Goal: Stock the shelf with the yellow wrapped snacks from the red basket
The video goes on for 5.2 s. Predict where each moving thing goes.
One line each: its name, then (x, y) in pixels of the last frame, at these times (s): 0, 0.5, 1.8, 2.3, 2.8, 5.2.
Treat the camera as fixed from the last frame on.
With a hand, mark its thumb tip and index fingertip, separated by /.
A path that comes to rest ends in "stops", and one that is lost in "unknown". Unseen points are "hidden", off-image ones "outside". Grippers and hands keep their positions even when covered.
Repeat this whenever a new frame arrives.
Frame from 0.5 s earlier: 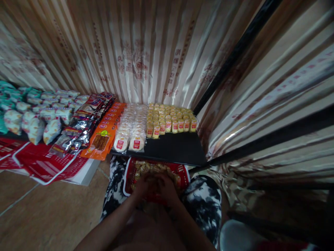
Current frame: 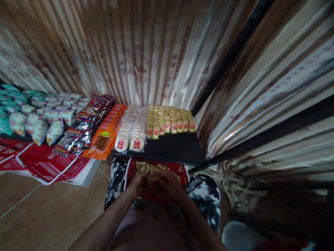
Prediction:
yellow wrapped snack: (153, 179) (156, 167) (167, 135) (165, 134) stops
left hand: (149, 175)/(152, 177) (156, 168)/(156, 167) unknown
right hand: (162, 180)/(157, 173) (164, 172)/(160, 167) (165, 137)/(169, 133) (164, 137)/(167, 135) (162, 135)/(167, 134) (165, 175)/(160, 169)

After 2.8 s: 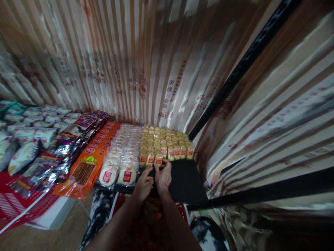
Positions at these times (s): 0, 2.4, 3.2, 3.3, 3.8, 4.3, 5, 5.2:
yellow wrapped snack: hidden hidden (153, 209) (151, 208) (158, 203) (166, 197) (170, 165) (167, 159)
left hand: (152, 181)/(153, 168) (153, 215)/(157, 210) (151, 217)/(153, 208) (150, 217)/(151, 206) (155, 217)/(153, 203) (161, 211)/(161, 201) (170, 186)/(170, 169) (167, 181)/(169, 165)
right hand: (157, 163)/(162, 161) (158, 214)/(153, 204) (158, 211)/(156, 208) (162, 210)/(160, 205) (165, 216)/(167, 203) (171, 205)/(173, 192) (175, 167)/(175, 163) (172, 161)/(172, 158)

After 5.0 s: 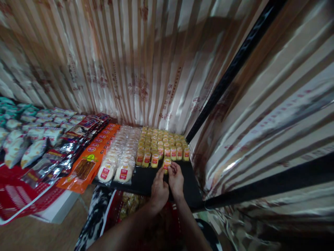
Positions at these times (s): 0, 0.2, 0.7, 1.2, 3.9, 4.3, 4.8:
yellow wrapped snack: (166, 166) (163, 160) (162, 158) stops
yellow wrapped snack: hidden hidden hidden hidden hidden (140, 211) (149, 207)
left hand: (164, 185)/(165, 169) (161, 180)/(164, 165) (158, 176)/(161, 164) (156, 174)/(160, 164) unknown
right hand: (169, 166)/(171, 164) (167, 161)/(168, 158) (165, 161)/(166, 158) (163, 163)/(161, 158) (154, 217)/(147, 205) (154, 224)/(150, 207) (158, 216)/(153, 203)

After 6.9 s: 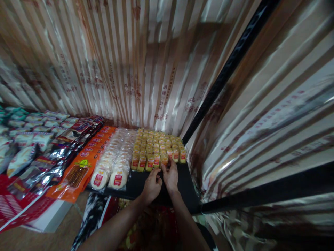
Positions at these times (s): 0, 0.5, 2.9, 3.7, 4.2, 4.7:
yellow wrapped snack: hidden hidden hidden (155, 205) (171, 183) (175, 168)
right hand: (164, 164)/(169, 158) (166, 171)/(165, 163) (133, 233)/(127, 229) (157, 224)/(159, 211) (170, 196)/(174, 186) unknown

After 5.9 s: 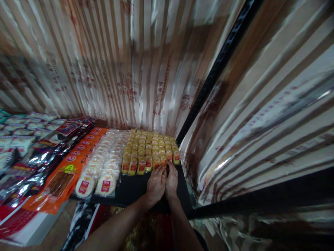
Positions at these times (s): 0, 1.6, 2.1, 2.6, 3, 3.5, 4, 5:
yellow wrapped snack: hidden hidden hidden (140, 238) (143, 226) (155, 220) (162, 203) (173, 163)
right hand: (167, 171)/(166, 162) outside/(142, 248) unknown

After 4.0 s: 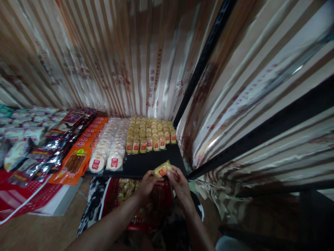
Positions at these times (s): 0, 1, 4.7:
yellow wrapped snack: (163, 169) (172, 141) (168, 143)
left hand: (160, 174)/(158, 175) (174, 152)/(173, 147) unknown
right hand: (168, 173)/(168, 167) (173, 145)/(174, 143) (164, 189)/(162, 187)

